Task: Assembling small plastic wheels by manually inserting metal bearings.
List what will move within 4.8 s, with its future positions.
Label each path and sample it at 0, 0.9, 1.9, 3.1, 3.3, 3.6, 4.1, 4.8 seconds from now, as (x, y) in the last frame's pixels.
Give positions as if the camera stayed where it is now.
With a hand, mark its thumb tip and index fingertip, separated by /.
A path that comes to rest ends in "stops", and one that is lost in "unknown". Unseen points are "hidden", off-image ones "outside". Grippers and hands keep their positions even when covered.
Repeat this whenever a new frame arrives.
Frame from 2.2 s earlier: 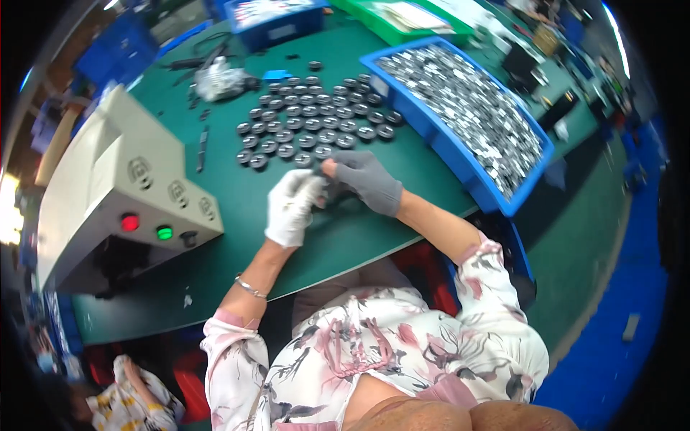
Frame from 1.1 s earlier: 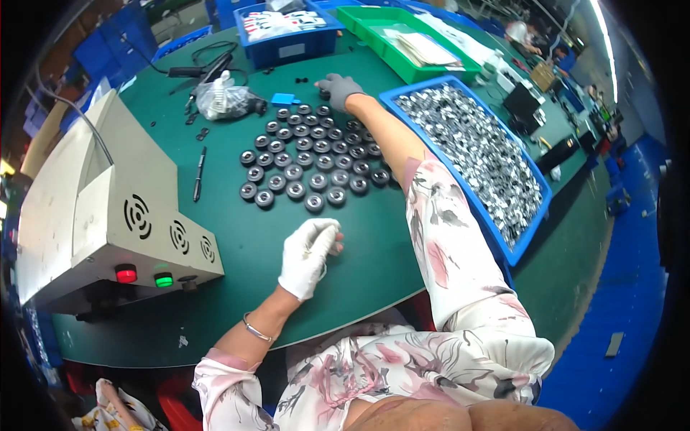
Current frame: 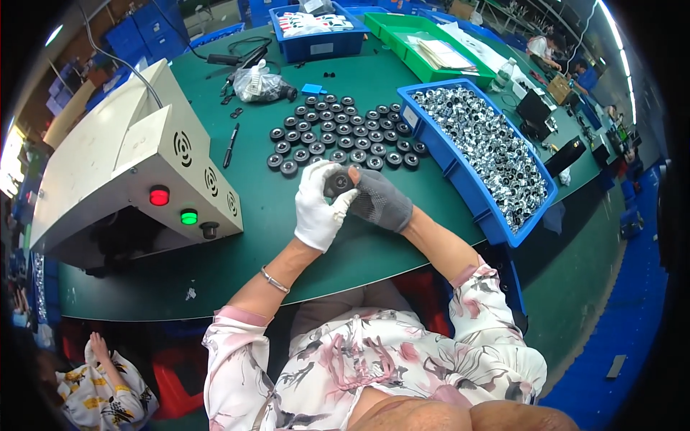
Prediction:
left hand: (352, 192)/(338, 165) (332, 182)/(336, 179) (345, 191)/(340, 180) (333, 178)/(345, 175) (323, 170)/(334, 177) (324, 173)/(331, 174) stops
right hand: (354, 167)/(331, 176) (349, 171)/(338, 175) (348, 170)/(344, 179) (346, 175)/(336, 167) (347, 175)/(337, 168) (348, 170)/(338, 170) (345, 184)/(340, 184) (493, 277)/(497, 270)

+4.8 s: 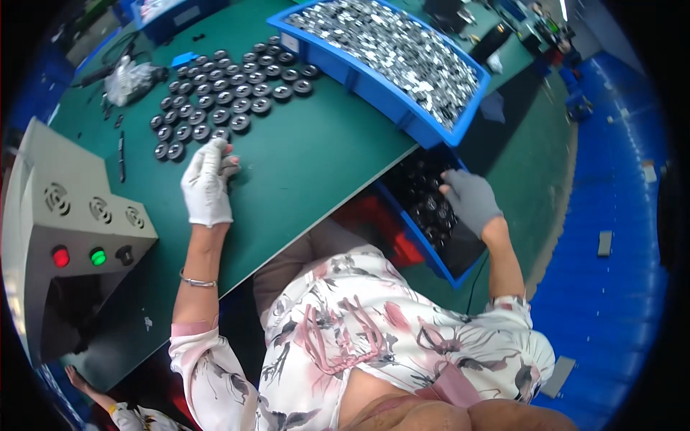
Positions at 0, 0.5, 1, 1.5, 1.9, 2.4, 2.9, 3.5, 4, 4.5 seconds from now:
black plastic wheel: hidden hidden hidden hidden hidden hidden hidden (223, 125) (236, 152) (229, 153)
left hand: (213, 144)/(223, 139) (230, 150)/(240, 147) (237, 150)/(245, 147) (236, 150)/(246, 148) (238, 149)/(247, 147) (244, 147)/(252, 144) (243, 148)/(252, 145) (243, 147)/(203, 122) (252, 154)/(229, 131) (251, 158)/(227, 137)
right hand: (442, 186)/(446, 177) (204, 58)/(211, 54) (185, 86)/(195, 74) (250, 46)/(252, 42) (251, 53)/(247, 52) (258, 43)/(257, 41) (239, 41)/(232, 40) (222, 108)/(213, 111) (240, 139)/(225, 140) (236, 135)/(221, 149)

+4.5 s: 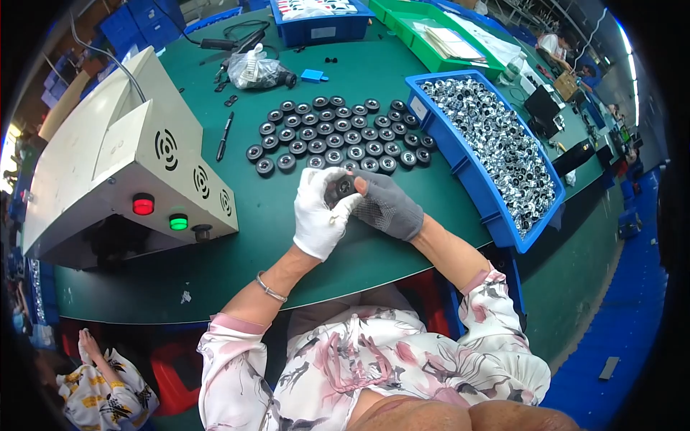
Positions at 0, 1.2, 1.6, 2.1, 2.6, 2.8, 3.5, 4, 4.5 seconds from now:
left hand: (358, 199)/(347, 172) (349, 192)/(341, 167) (343, 183)/(351, 177) (343, 178)/(360, 181) (338, 178)/(347, 175) (348, 188)/(349, 178) (341, 183)/(342, 172) (354, 197)/(342, 163) (350, 207)/(345, 164)
right hand: (360, 176)/(336, 180) (347, 195)/(343, 178) (350, 201)/(345, 177) (344, 204)/(343, 178) (362, 173)/(351, 175) (358, 175)/(350, 177) (356, 172)/(351, 176) (354, 174)/(349, 185) (348, 187)/(350, 192)

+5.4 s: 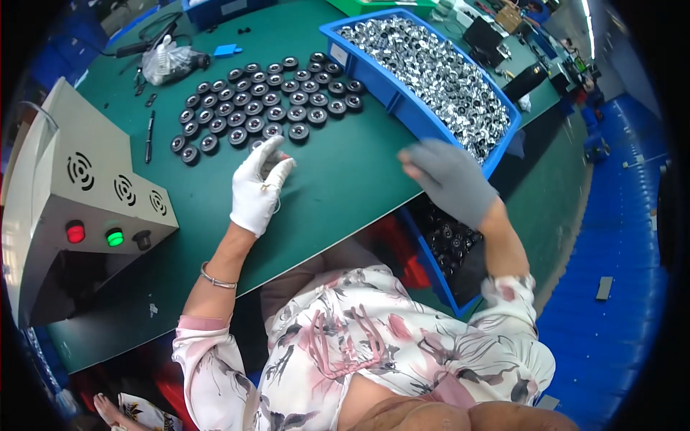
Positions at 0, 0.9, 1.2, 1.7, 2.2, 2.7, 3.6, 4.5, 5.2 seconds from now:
black plastic wheel: (290, 62) (281, 134) (274, 150) (268, 147) (272, 146) (271, 147) (291, 147) hidden hidden
black plastic wheel: (318, 57) (318, 57) (318, 57) (318, 57) (318, 57) (318, 57) (318, 57) hidden (294, 106)
left hand: (289, 165)/(281, 138) (283, 150)/(251, 118) (292, 159)/(264, 131) (285, 156)/(266, 131) (268, 148)/(267, 134) (281, 156)/(261, 124) (292, 159)/(271, 122) (293, 165)/(289, 141) (286, 154)/(255, 123)
right hand: (409, 170)/(407, 156) (292, 110)/(269, 127) (287, 133)/(260, 143) (276, 140)/(269, 140) (277, 134)/(270, 138) (277, 127)/(275, 143) (291, 136)/(295, 147) (329, 69)/(318, 64) (299, 97)/(273, 102)

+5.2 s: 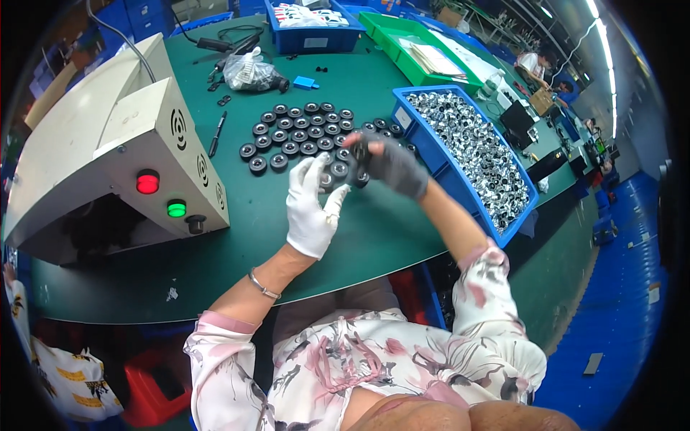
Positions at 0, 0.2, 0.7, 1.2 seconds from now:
black plastic wheel: (360, 152) (352, 187) (351, 195) (352, 196)
left hand: (346, 191)/(329, 157) (358, 202)/(343, 166) (360, 207)/(349, 180) (362, 209)/(353, 178)
right hand: (369, 146)/(343, 144) (369, 172)/(338, 175) (354, 205)/(336, 187) (359, 188)/(331, 191)

